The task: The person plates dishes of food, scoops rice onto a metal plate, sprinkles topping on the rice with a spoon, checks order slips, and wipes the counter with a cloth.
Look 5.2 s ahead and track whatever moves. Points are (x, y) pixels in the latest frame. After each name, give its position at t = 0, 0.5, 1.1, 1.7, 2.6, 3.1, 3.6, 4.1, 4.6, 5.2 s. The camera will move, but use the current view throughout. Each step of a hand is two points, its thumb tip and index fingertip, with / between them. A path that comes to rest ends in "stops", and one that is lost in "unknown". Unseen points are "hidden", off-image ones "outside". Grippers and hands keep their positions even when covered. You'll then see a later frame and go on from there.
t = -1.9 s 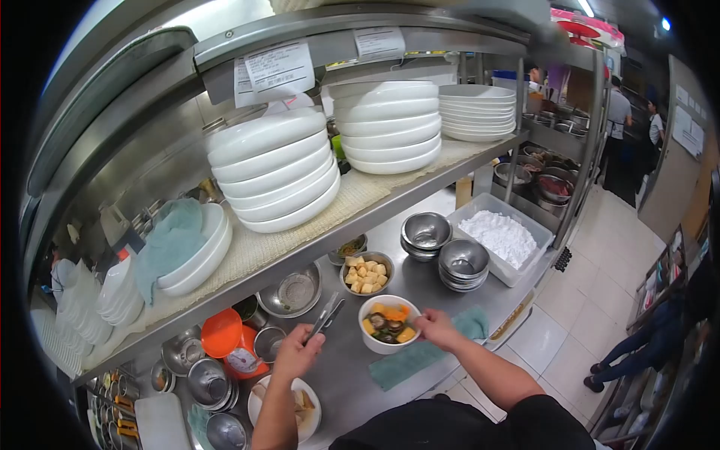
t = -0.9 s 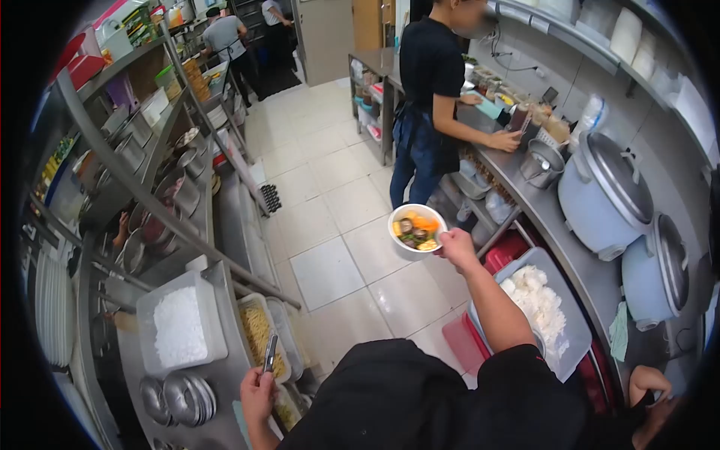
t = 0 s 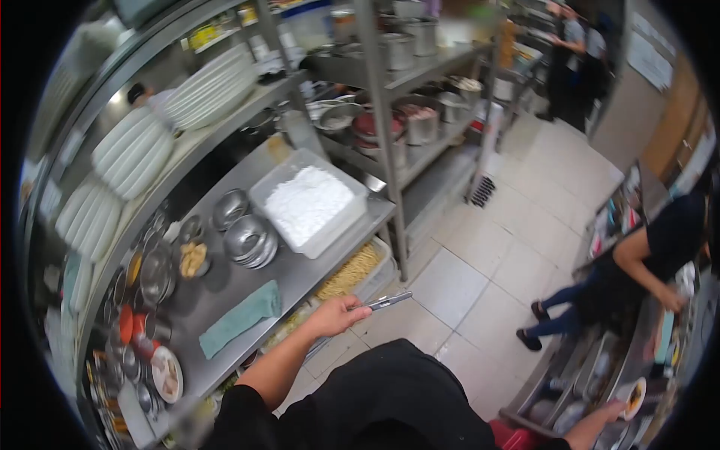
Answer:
metal tongs: (384, 303) (285, 329) (155, 392) (127, 413) (111, 395) stops
steel bowl for fried chicken: (130, 362) (130, 362) (130, 362) (130, 362) (130, 362) (132, 361) (138, 354) (140, 355) (127, 398) (141, 420)
left hand: (370, 312)/(360, 316) (252, 358)/(259, 362) (143, 410)/(146, 405) (117, 418)/(119, 414) (99, 394)/(102, 395) (109, 418)/(112, 417) unknown
right hand: (625, 402)/(618, 400) (364, 342)/(368, 338) (187, 333)/(192, 334) (144, 333)/(148, 332) (130, 370)/(133, 367) (112, 374)/(111, 368) (130, 380)/(129, 375) (127, 372)/(126, 367) (124, 420)/(119, 416) (134, 436)/(127, 428)

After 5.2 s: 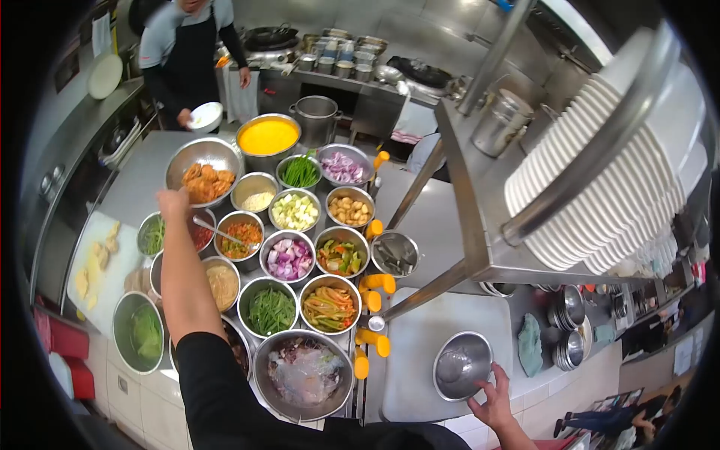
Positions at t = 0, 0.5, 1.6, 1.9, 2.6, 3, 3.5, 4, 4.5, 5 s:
steel bowl for fried chicken: (464, 366) (462, 365) (456, 362) (448, 358) (452, 361) (447, 361) (503, 373) (566, 416) (596, 367) (605, 326)
perforated steel colander: (204, 172) (179, 156) (511, 363) (521, 353) (194, 170) (214, 177) (337, 249) hidden hidden hidden
steel bowl of chopped carrots and greens: (498, 275) (498, 275) (498, 275) (498, 275) (498, 275) (498, 275) (498, 275) (501, 274) (532, 269) (622, 308)
left hand: (176, 190)/(164, 196) (164, 182)/(172, 186) (455, 393)/(476, 372) (458, 384)/(492, 369) (173, 209)/(177, 205) (188, 181)/(188, 185) (482, 357)/(474, 341) (486, 272)/(479, 275) (518, 269)/(503, 264) (612, 299)/(610, 294)
right hand: (468, 401)/(477, 384) (463, 404)/(481, 381) (470, 401)/(517, 347) (466, 388)/(499, 349) (487, 367)/(483, 373) (484, 373)/(480, 381) (528, 391)/(525, 393) (576, 430)/(574, 435) (604, 381)/(601, 384) (615, 339)/(612, 339)

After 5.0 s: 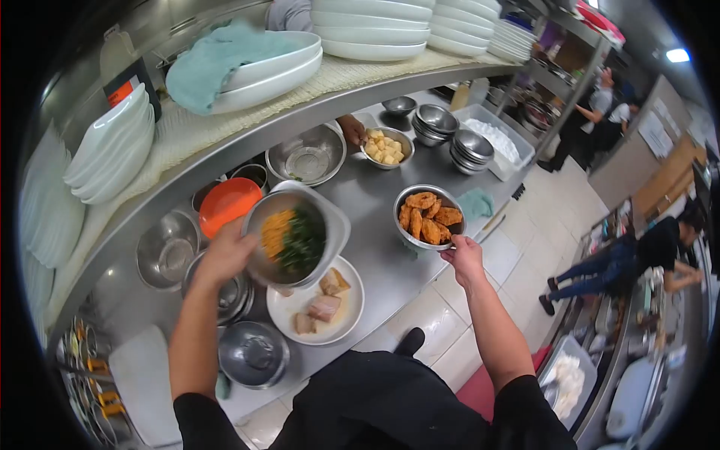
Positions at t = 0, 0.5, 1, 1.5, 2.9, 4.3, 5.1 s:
steel bowl for fried chicken: (429, 218) (422, 181) (405, 149) stops
steel bowl of chopped carrots and greens: (290, 237) (371, 197) (365, 171) (364, 161) stops
steel bowl for rice portion: hidden hidden hidden hidden (422, 144) (396, 262) (388, 245)
empty steel bowl: hidden hidden hidden hidden hidden (391, 207) (365, 193)
green cloth: (475, 205) (475, 205) (475, 205) (475, 205) (475, 205) (475, 205) (429, 189)
left hand: (253, 237)/(260, 224) (359, 207)/(354, 210) (366, 191)/(363, 197) (377, 185)/(378, 188) (408, 144)/(396, 151) (385, 279)/(371, 279) (347, 198)/(337, 193)
right hand: (454, 237)/(449, 240) (445, 189)/(443, 192) (449, 137)/(446, 140) (428, 104)/(426, 101) (453, 150)/(447, 141) (469, 216)/(470, 197) (438, 202)/(430, 187)

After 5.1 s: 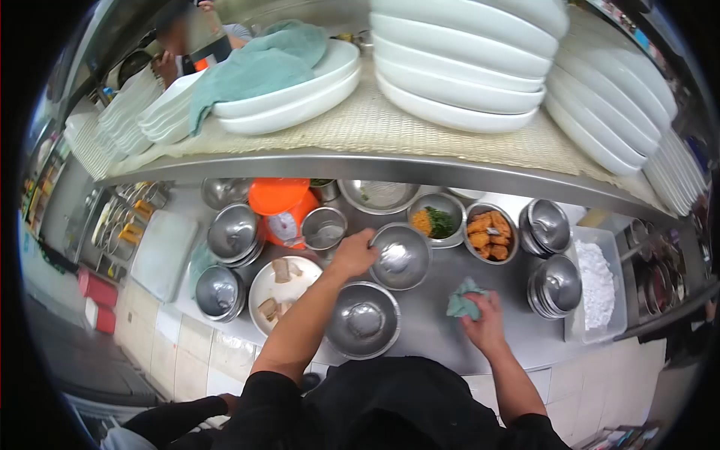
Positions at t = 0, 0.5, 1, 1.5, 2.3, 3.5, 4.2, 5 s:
steel bowl for rice portion: (361, 321) (361, 321) (361, 321) (355, 316) (397, 278) outside outside outside
empty steel bowl: (398, 255) (445, 263) (208, 275) (211, 292) hidden hidden hidden hidden
green cloth: (466, 299) (425, 295) (450, 306) (443, 285) (360, 323) hidden hidden hidden
left hand: (374, 248)/(373, 236) (415, 265)/(427, 239) (191, 288)/(182, 280) (336, 308)/(327, 295) (353, 256)/(361, 243) outside outside outside
right hand: (461, 319)/(464, 299) (426, 308)/(418, 288) (450, 329)/(444, 310) (436, 298)/(440, 275) (354, 348)/(389, 317) outside outside outside

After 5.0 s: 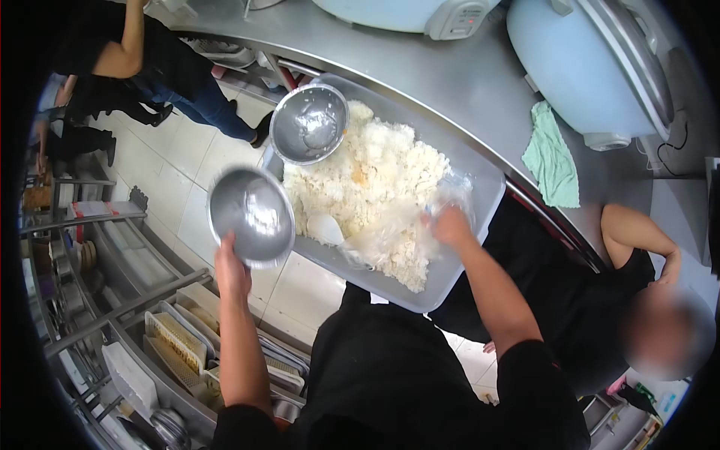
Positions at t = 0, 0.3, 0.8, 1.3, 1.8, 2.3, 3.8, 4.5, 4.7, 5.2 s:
steel bowl for rice portion: (251, 216) (290, 261) (364, 216) (388, 225) (384, 231) (387, 236) (390, 245) (360, 270) (331, 261) (304, 268)
clear plastic bag: (433, 214) (386, 225) (440, 193) (453, 198) (438, 230) (475, 252) (435, 217) (415, 229) (388, 260) (309, 292)
left hand: (229, 232)/(239, 225) (272, 281)/(280, 275) (358, 254)/(364, 208) (386, 254)/(397, 213) (392, 260)/(370, 223) (378, 254)/(366, 224) (370, 280)/(357, 239) (351, 325)/(328, 292) (330, 323)/(293, 291) (295, 336)/(259, 297)
right hand: (419, 218)/(439, 197) (383, 227)/(381, 218) (421, 193)/(428, 177) (434, 207)/(439, 205) (419, 212)/(404, 217) (460, 224)/(441, 224) (413, 212)/(416, 176) (389, 227)/(394, 209) (354, 256)/(364, 228) (293, 296)/(264, 270)

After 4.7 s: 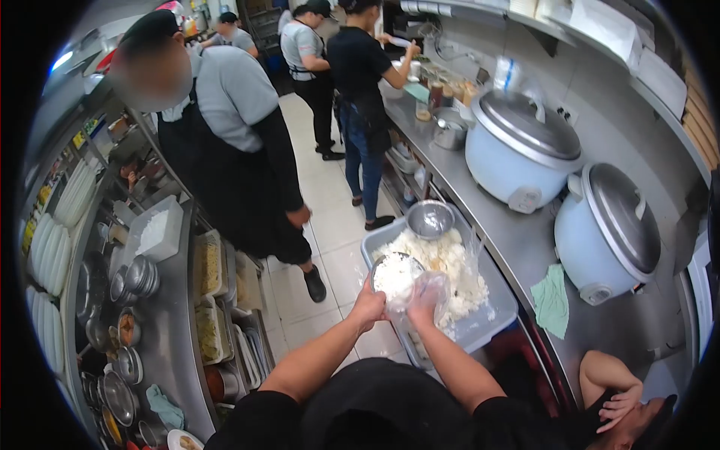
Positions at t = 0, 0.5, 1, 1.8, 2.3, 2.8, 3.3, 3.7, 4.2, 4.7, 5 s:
steel bowl for rice portion: (399, 282) (389, 267) (380, 257) (215, 311) (128, 437) outside outside outside outside (145, 373) (234, 313)
clear plastic bag: (433, 292) (405, 256) (454, 250) (460, 301) hidden hidden hidden hidden hidden hidden hidden
left hand: (383, 298)/(376, 273) (373, 278)/(368, 253) (361, 274)/(358, 258) (211, 337)/(213, 326) outside unknown
right hand: (414, 287)/(427, 280) (384, 265)/(379, 247) (443, 243)/(445, 226) (480, 309)/(482, 312) (352, 310)/(360, 299) (250, 330)/(248, 316) (261, 327)/(260, 318) unknown

